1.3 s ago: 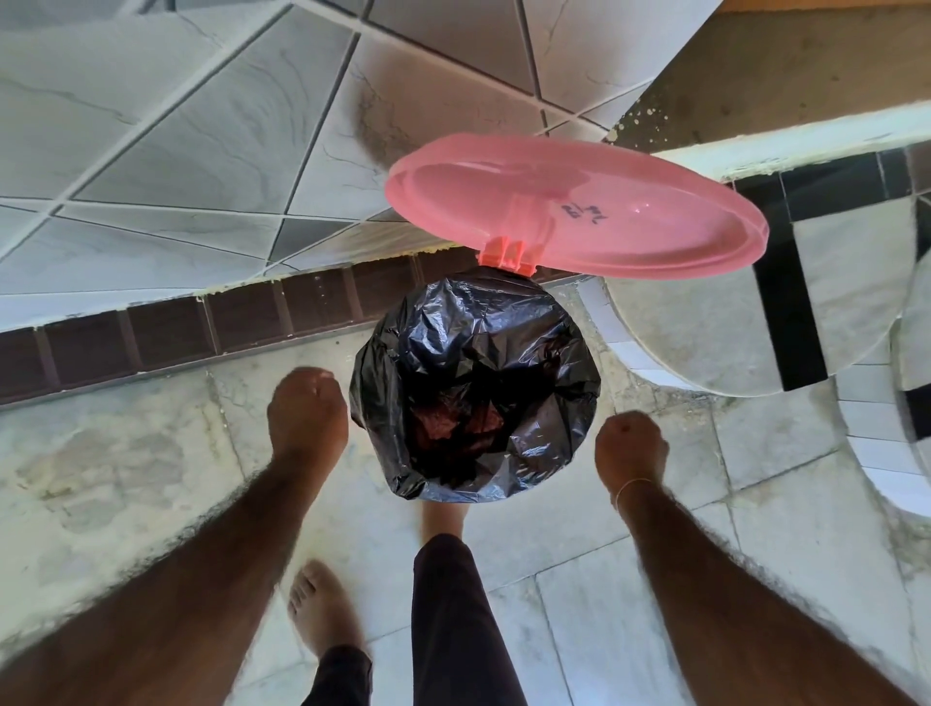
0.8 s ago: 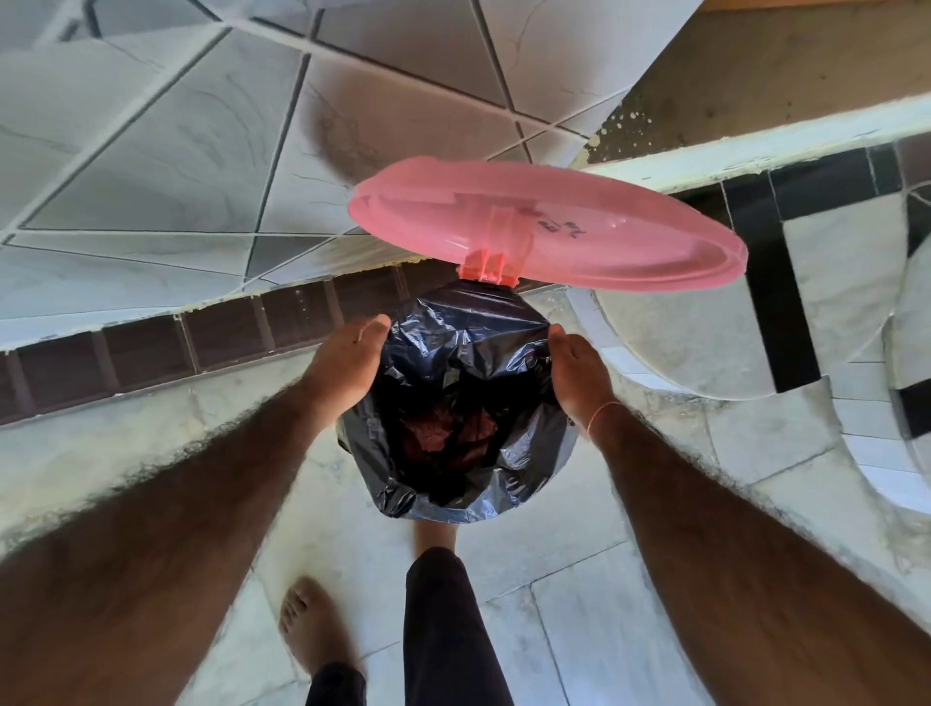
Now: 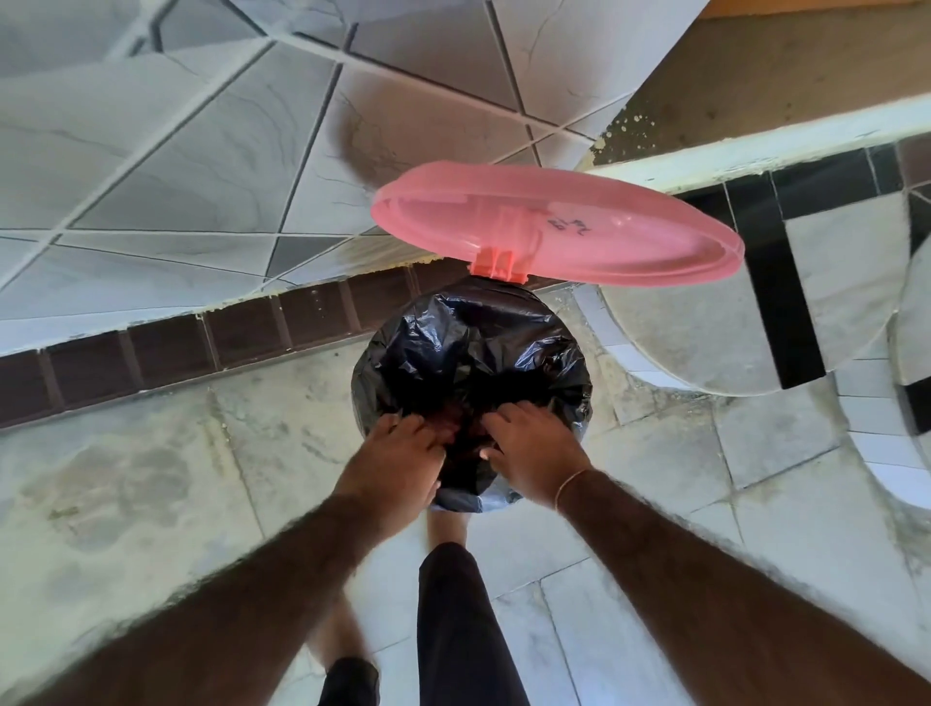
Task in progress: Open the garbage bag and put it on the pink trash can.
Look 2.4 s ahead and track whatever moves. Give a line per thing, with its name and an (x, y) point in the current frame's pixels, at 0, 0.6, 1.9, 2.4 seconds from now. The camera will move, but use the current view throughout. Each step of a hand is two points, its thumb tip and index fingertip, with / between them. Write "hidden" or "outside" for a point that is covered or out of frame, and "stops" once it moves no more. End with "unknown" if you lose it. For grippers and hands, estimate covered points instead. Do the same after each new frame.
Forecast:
left hand: (427, 494)/(424, 474) (444, 549)/(452, 519) (432, 498)/(424, 480) (398, 504)/(399, 489)
right hand: (487, 447)/(493, 430) (464, 374)/(455, 349) (487, 479)/(497, 454) (484, 481)/(492, 453)

